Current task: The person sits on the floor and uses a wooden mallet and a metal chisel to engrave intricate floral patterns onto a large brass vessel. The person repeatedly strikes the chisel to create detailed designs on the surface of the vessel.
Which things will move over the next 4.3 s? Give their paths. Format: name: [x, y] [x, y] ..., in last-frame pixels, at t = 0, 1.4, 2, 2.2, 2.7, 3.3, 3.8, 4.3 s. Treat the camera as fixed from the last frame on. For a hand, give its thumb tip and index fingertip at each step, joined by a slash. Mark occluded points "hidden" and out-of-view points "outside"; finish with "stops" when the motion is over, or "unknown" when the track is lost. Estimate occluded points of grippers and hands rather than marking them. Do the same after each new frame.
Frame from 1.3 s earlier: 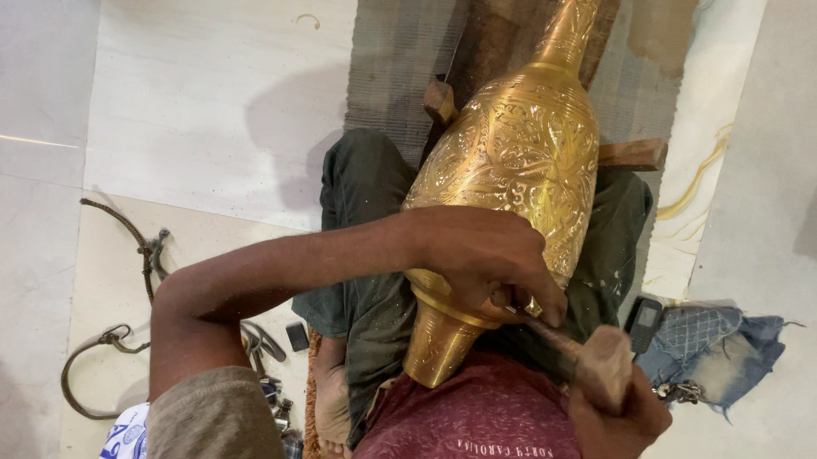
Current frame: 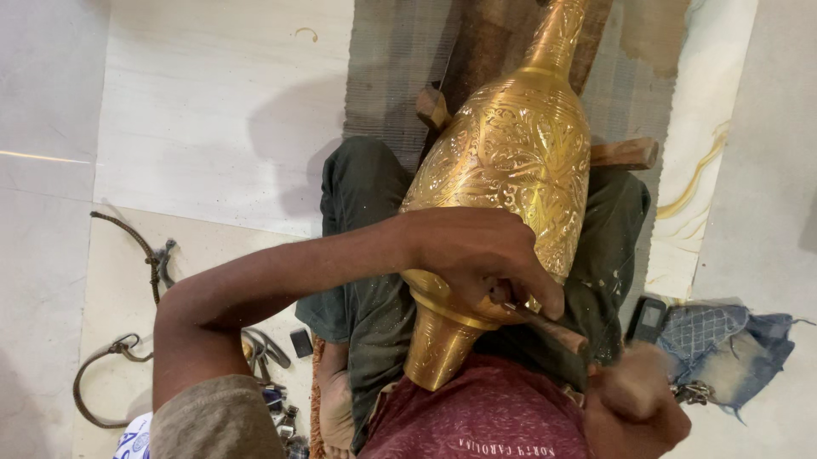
metal chisel: [549, 328] [554, 322] [552, 320] [554, 321] [554, 314] [559, 311] [541, 299] [495, 195]
wooden mallet: [634, 385] [707, 419] [606, 368] [667, 397] [630, 371] [697, 395] [595, 332] [649, 302]
left hand: [519, 318]/[549, 318] [508, 302]/[569, 313] [516, 314]/[560, 315] [515, 311]/[563, 307] [505, 303]/[566, 298] [504, 288]/[576, 298] [491, 282]/[556, 286] [492, 211]/[496, 162]
right hand: [592, 373]/[600, 377] [594, 370]/[615, 376] [588, 383]/[608, 366] [604, 364]/[613, 370] [594, 385]/[610, 365] [604, 365]/[644, 368] [577, 328]/[601, 316] [558, 299]/[590, 275]

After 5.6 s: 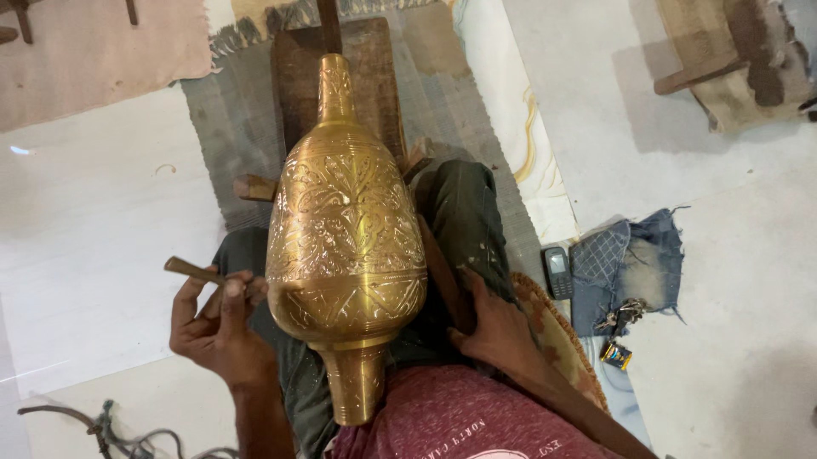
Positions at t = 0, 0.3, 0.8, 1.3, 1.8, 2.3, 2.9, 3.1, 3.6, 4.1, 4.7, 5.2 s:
metal chisel: [211, 275] [266, 250] [205, 309] [213, 292] [195, 295] [311, 228] [386, 210] [372, 206] [322, 215] hidden hidden [392, 326]
wooden mallet: [444, 278] [461, 325] [450, 316] [450, 316] [450, 316] [470, 291] [490, 266] [482, 277] [457, 306] [445, 300] [445, 297] [457, 269]
left hand: [230, 278]/[214, 270] [284, 261]/[272, 242] [234, 312]/[212, 301] [231, 298]/[217, 287] [215, 296]/[197, 286] [333, 252]/[308, 213] [384, 249]/[379, 195] [379, 246]/[371, 197] [343, 243]/[329, 204] [447, 314]/[446, 296] [454, 328]/[455, 314] [400, 330]/[399, 322]
right hand: [453, 331]/[470, 265] [463, 308]/[467, 299] [527, 289]/[537, 286] [519, 284]/[542, 263] [522, 279]/[528, 271] [445, 334]/[444, 279] [519, 338]/[508, 303] [503, 338]/[502, 298] [445, 328]/[447, 292] [444, 327]/[447, 283] [437, 326]/[443, 278] [453, 319]/[454, 282]

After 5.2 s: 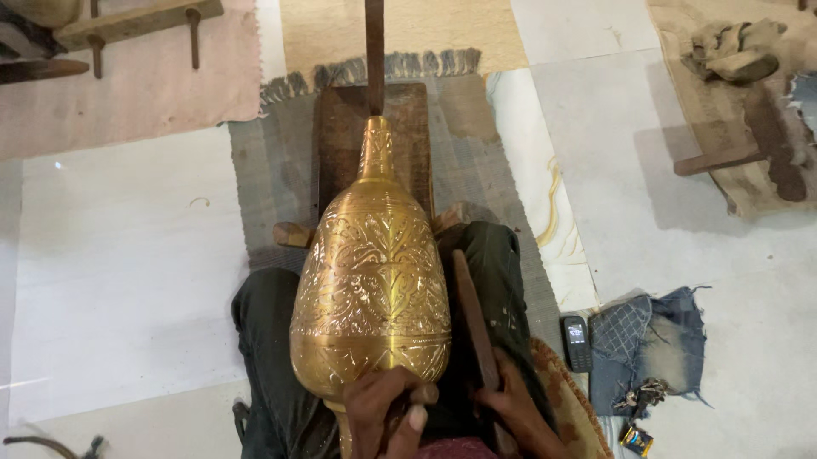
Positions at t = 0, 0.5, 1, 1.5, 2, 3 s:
metal chisel: [415, 399] outside hidden hidden hidden hidden
wooden mallet: [479, 338] [466, 342] stops
left hand: [423, 405]/[422, 395] outside outside outside outside [392, 380]/[372, 354]
right hand: [469, 389]/[471, 346] [455, 382]/[456, 356] [457, 375]/[455, 357] [453, 372]/[450, 354] [445, 370]/[442, 355] [445, 365]/[443, 345]

